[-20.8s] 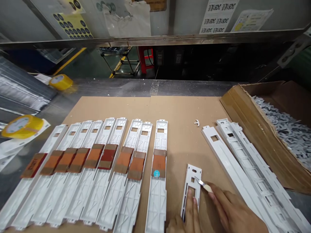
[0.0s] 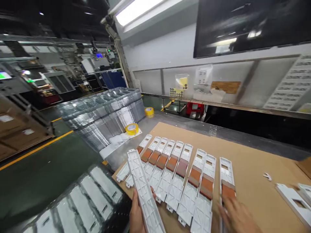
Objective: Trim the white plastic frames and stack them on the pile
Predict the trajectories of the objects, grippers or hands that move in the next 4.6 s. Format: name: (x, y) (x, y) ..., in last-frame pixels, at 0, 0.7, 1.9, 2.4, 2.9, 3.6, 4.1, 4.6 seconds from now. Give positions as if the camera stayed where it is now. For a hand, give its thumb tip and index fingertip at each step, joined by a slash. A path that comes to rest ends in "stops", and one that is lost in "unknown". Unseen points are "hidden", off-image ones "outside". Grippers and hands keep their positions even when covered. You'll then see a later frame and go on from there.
long white ribbed plastic frame: (145, 194) (131, 166) (133, 167) (135, 174) (137, 184) (138, 183) (143, 183) (111, 191)
reddish-brown weight block: (146, 155) hidden (138, 164) hidden hidden (140, 196) (142, 200) (111, 195)
left hand: (140, 188)/(149, 185) (125, 160)/(134, 160) (126, 164)/(133, 161) unknown
right hand: (221, 207)/(219, 202) (143, 159)/(147, 150) (138, 175)/(138, 154) unknown

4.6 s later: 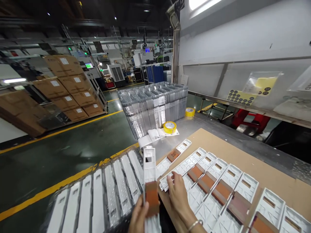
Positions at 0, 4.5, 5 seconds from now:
long white ribbed plastic frame: (151, 191) hidden outside
reddish-brown weight block: (152, 197) hidden (235, 191)

